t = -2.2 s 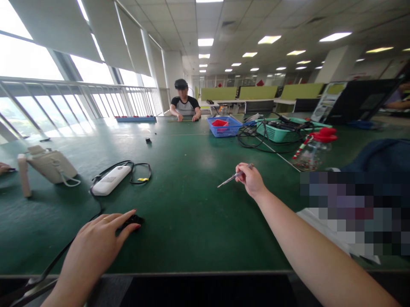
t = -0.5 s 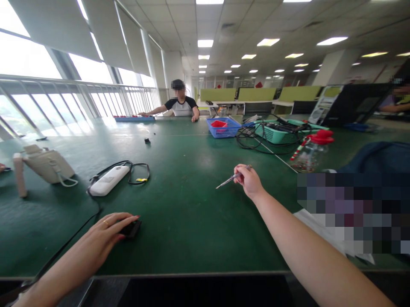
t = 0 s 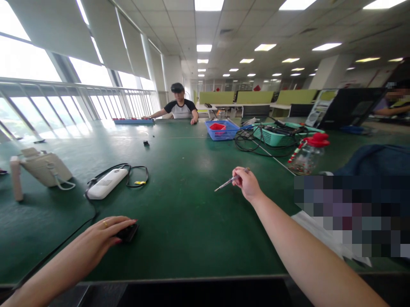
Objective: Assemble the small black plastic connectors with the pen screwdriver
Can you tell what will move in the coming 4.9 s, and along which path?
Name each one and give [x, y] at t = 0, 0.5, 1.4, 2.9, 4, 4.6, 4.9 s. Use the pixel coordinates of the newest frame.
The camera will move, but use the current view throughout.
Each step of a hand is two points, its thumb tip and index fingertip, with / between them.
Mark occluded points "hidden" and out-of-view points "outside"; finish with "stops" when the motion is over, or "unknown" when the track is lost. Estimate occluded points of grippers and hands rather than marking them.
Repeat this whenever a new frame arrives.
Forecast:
clear pen screwdriver: [231, 181] [231, 180] [215, 176] [203, 207] [207, 201] [221, 177] [220, 177]
black plastic connector housing: [127, 232] [159, 220] [204, 185] stops
left hand: [121, 236]/[136, 221] [156, 225]/[165, 210] [207, 190]/[207, 181] stops
right hand: [234, 170]/[235, 177] [233, 170]/[234, 177] [214, 180]/[210, 176] [198, 210]/[200, 207] [201, 201]/[202, 202] [218, 174]/[222, 177] [219, 174]/[222, 177]

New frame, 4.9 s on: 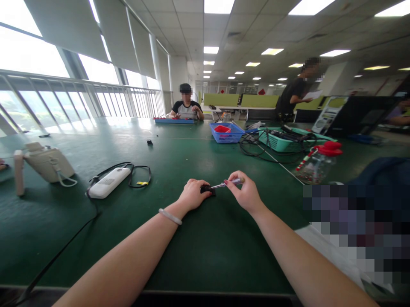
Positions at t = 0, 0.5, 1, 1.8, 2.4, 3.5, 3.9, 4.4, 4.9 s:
clear pen screwdriver: [227, 183] [213, 202] [220, 192] [227, 186] [224, 192] [212, 207] [215, 204] [225, 186] [225, 187]
right hand: [226, 180]/[229, 183] [211, 202]/[211, 203] [215, 192]/[217, 194] [227, 183]/[228, 188] [219, 192]/[220, 195] [208, 210]/[209, 212] [210, 203]/[207, 202] [223, 184]/[224, 186] [222, 187]/[223, 190]

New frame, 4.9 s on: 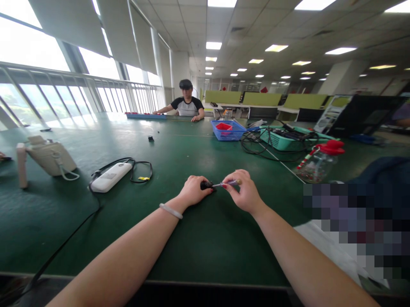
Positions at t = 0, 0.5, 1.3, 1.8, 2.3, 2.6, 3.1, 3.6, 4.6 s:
clear pen screwdriver: [226, 183] [228, 182] [231, 178] [234, 178] [232, 178] [231, 181] [238, 179] [226, 179] [229, 181]
left hand: [212, 190]/[208, 184] [211, 189]/[209, 184] [212, 192]/[211, 184] [216, 198]/[215, 189] [216, 198]/[216, 189] [216, 198]/[215, 188] [213, 194]/[216, 184] stops
right hand: [224, 183]/[225, 186] [227, 180]/[227, 183] [233, 171]/[234, 175] [236, 170]/[236, 177] [234, 171]/[234, 176] [231, 173]/[236, 173] [234, 172]/[237, 164] [223, 181]/[222, 167] [231, 179]/[231, 171]

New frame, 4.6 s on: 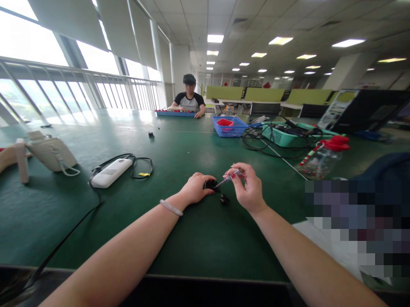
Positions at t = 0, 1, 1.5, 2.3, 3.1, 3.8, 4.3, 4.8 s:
clear pen screwdriver: [230, 177] [227, 174] [244, 181] [238, 189] stops
black plastic connector housing: [211, 185] [212, 185] [211, 185] [214, 195] [195, 223] [122, 225] stops
small black connector insert with metal pins: [224, 200] [224, 200] [224, 200] [224, 199] [204, 224] [110, 212] [110, 215] [111, 219]
left hand: [213, 192]/[215, 180] [213, 190]/[217, 178] [200, 181]/[208, 173] [222, 205]/[227, 187] [203, 232]/[207, 222] [106, 217]/[109, 201] [122, 222]/[123, 208] [127, 223]/[124, 212]
right hand: [232, 175]/[232, 167] [226, 174]/[224, 166] [248, 164]/[249, 161] [236, 173]/[234, 169] stops

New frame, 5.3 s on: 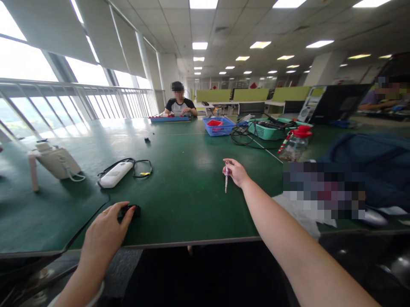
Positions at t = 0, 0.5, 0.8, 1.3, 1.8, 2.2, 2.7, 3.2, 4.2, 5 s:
clear pen screwdriver: [226, 177] [227, 177] [226, 178] [227, 178] [227, 178] [227, 178] [227, 178] [227, 177] [224, 166] [218, 159]
black plastic connector housing: [133, 211] [133, 215] [133, 215] [131, 216] [134, 212] [135, 213] [132, 212] [134, 213] [202, 175] [203, 174]
small black connector insert with metal pins: [123, 211] [123, 211] [123, 211] [131, 204] hidden hidden hidden hidden hidden hidden
left hand: [133, 207]/[128, 203] [131, 208]/[131, 204] [118, 212]/[124, 199] [121, 210]/[131, 196] [128, 216]/[139, 203] [130, 217]/[139, 204] [130, 216]/[137, 203] [133, 216]/[138, 203] [205, 179]/[207, 174] [203, 175]/[206, 166]
right hand: [224, 163]/[224, 160] [224, 163]/[224, 161] [225, 163]/[224, 161] [224, 163]/[224, 160] [225, 163]/[224, 160] [225, 163]/[224, 160] [225, 163]/[224, 161] [225, 163]/[224, 161] [225, 156]/[228, 159] [221, 150]/[226, 150]

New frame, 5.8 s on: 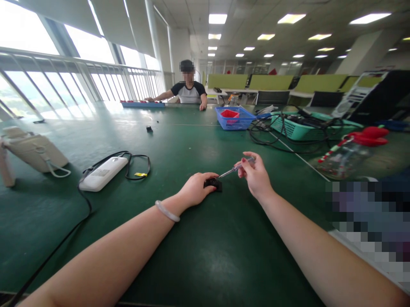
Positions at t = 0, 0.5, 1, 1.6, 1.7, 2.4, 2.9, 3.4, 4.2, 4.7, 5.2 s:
clear pen screwdriver: [237, 168] [234, 171] [235, 171] [234, 173] [233, 174] [238, 172] [236, 173] [234, 171] [227, 179] [230, 176] [228, 173]
small black connector insert with metal pins: hidden hidden hidden [218, 186] [218, 189] [213, 203] stops
right hand: [240, 158]/[244, 155] [241, 164]/[242, 160] [242, 164]/[243, 161] [240, 166]/[240, 162] [239, 166]/[239, 162] [239, 163]/[240, 156] [232, 170]/[234, 160] [235, 164]/[235, 160] [225, 178]/[223, 166] [231, 172]/[231, 159] [227, 172]/[226, 161]

